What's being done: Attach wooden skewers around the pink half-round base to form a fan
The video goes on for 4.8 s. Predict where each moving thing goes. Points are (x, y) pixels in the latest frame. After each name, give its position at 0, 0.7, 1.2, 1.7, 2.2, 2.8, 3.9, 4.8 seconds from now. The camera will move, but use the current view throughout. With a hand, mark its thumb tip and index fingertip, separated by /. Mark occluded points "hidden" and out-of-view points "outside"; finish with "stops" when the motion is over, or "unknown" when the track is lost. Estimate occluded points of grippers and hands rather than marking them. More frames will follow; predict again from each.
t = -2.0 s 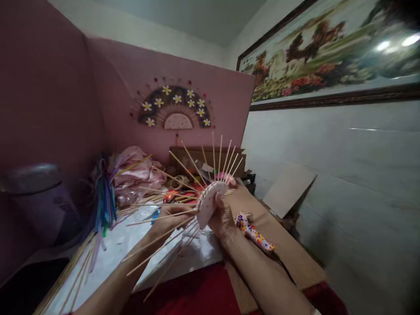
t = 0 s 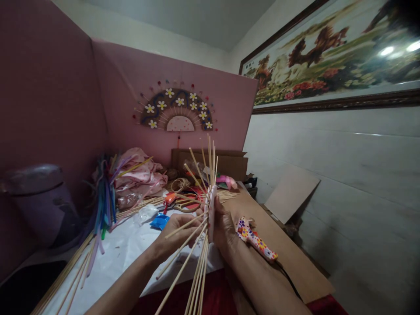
pink half-round base with wooden skewers: (211, 213) (203, 217) (196, 223) (194, 224) (196, 225) (198, 224) (208, 211) (210, 210)
left hand: (205, 227)/(203, 236) (189, 215)/(188, 215) (184, 205)/(188, 199) (182, 211)/(183, 207) (182, 211)/(182, 207) (185, 211)/(185, 206) (197, 201)/(209, 203) (197, 199)/(210, 195)
right hand: (216, 195)/(205, 204) (208, 199)/(195, 209) (198, 205)/(188, 214) (193, 209)/(188, 215) (194, 210)/(187, 218) (195, 209)/(188, 216) (211, 197)/(204, 197) (213, 197)/(207, 194)

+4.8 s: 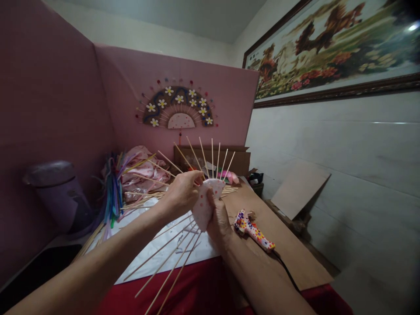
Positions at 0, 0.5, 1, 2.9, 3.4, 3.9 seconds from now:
pink half-round base with wooden skewers: (207, 201) (206, 202) (209, 202) hidden hidden (214, 189)
left hand: (193, 190)/(205, 186) (196, 192)/(209, 174) (165, 189)/(170, 181) (197, 229)/(207, 213) (197, 225)/(203, 211) unknown

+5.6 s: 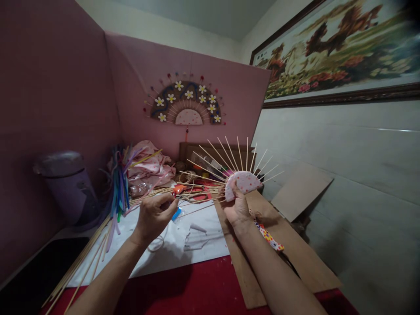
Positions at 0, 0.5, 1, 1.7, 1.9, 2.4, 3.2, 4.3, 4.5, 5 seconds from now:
pink half-round base with wooden skewers: (241, 184) (241, 183) (235, 183) (226, 189) (224, 191) (222, 192) (223, 192) (229, 189) stops
thin beige twine: (159, 236) (158, 228) (160, 234) (164, 244) (162, 245) (165, 277) (162, 274) (159, 260) (155, 236) (155, 201)
right hand: (231, 181)/(231, 183) (234, 180)/(231, 182) (235, 182)/(224, 182) (223, 187)/(210, 193) (220, 189)/(210, 196) (219, 190)/(213, 190) (223, 189)/(215, 188) (230, 185)/(221, 184) (229, 184)/(221, 185) (224, 185)/(218, 187)

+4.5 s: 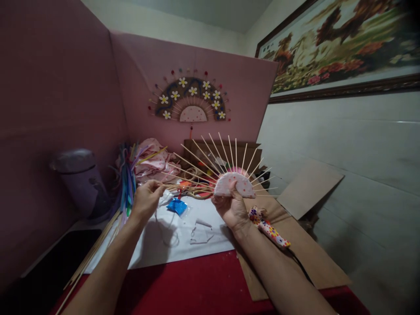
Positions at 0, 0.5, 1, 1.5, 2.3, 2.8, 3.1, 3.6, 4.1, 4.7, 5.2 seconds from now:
pink half-round base with wooden skewers: (234, 186) (232, 186) (238, 186) (239, 184) (231, 186) (227, 188) (227, 189) (225, 191) stops
thin beige twine: (162, 229) (162, 196) (158, 215) (173, 223) (164, 220) (163, 221) stops
left hand: (169, 185)/(166, 189) (155, 176)/(151, 178) (162, 180)/(160, 182) (180, 202)/(177, 206) (204, 201)/(204, 191) (206, 201)/(206, 199) (204, 200)/(205, 200) (205, 200)/(206, 200) (204, 204)/(203, 203) (204, 207)/(205, 200) (204, 209)/(205, 199)
right hand: (235, 180)/(226, 181) (229, 181)/(223, 183) (236, 179)/(229, 183) (242, 178)/(231, 179) (232, 181)/(221, 182) (226, 185)/(217, 187) (225, 186)/(213, 191) (226, 186)/(213, 195) (223, 187)/(213, 194) (224, 188)/(210, 191) (223, 188)/(208, 189)

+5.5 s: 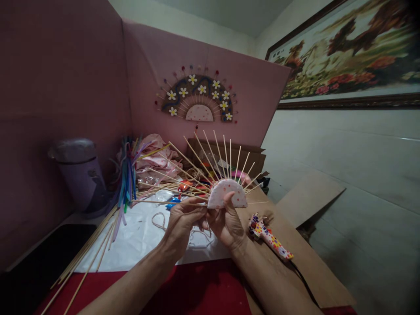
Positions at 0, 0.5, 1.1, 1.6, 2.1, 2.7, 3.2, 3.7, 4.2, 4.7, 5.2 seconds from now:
thin beige twine: (161, 223) (160, 223) (158, 222) (156, 222) (187, 228) (188, 232) (189, 230) (191, 227) (185, 217) (171, 192) (178, 202)
left hand: (208, 210)/(208, 202) (206, 205)/(207, 207) (200, 201)/(198, 209) (195, 205)/(199, 206) (191, 201)/(189, 205) (193, 201)/(191, 206) (192, 201)/(190, 206) (191, 201)/(189, 207) (187, 199)/(186, 202) (164, 185)/(167, 184) (176, 203)/(182, 203)
right hand: (229, 192)/(213, 194) (229, 192)/(222, 191) (211, 202)/(210, 203) (205, 202)/(203, 202) (206, 201)/(202, 205) (206, 201)/(199, 203) (204, 203)/(199, 205) (204, 203)/(201, 204) (207, 201)/(207, 201) (217, 195)/(219, 195) (221, 193)/(224, 193)

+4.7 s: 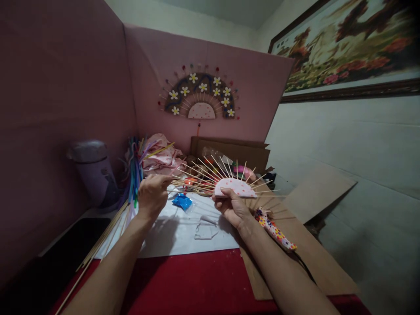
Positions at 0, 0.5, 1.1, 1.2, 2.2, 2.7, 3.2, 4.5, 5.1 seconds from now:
pink half-round base with wooden skewers: (234, 188) (236, 188) (235, 190) (241, 187) (242, 187) (233, 188) (230, 188) (225, 190) (229, 188)
thin beige twine: (176, 188) (183, 197) (191, 214) (189, 217) (169, 196) (193, 205) (195, 203) (195, 213) (165, 202)
left hand: (170, 181)/(172, 181) (182, 198)/(186, 198) (197, 193)/(201, 187) (201, 195)/(203, 196) (169, 180)/(170, 180) (197, 193)/(199, 188) (198, 197)/(201, 195) (207, 200)/(203, 199) (207, 198)/(207, 198)
right hand: (220, 190)/(222, 190) (224, 187)/(226, 188) (225, 188)/(226, 188) (232, 184)/(232, 182) (232, 184)/(233, 182) (221, 190)/(221, 190) (218, 191)/(219, 192) (214, 195)/(212, 196) (217, 191)/(217, 192)

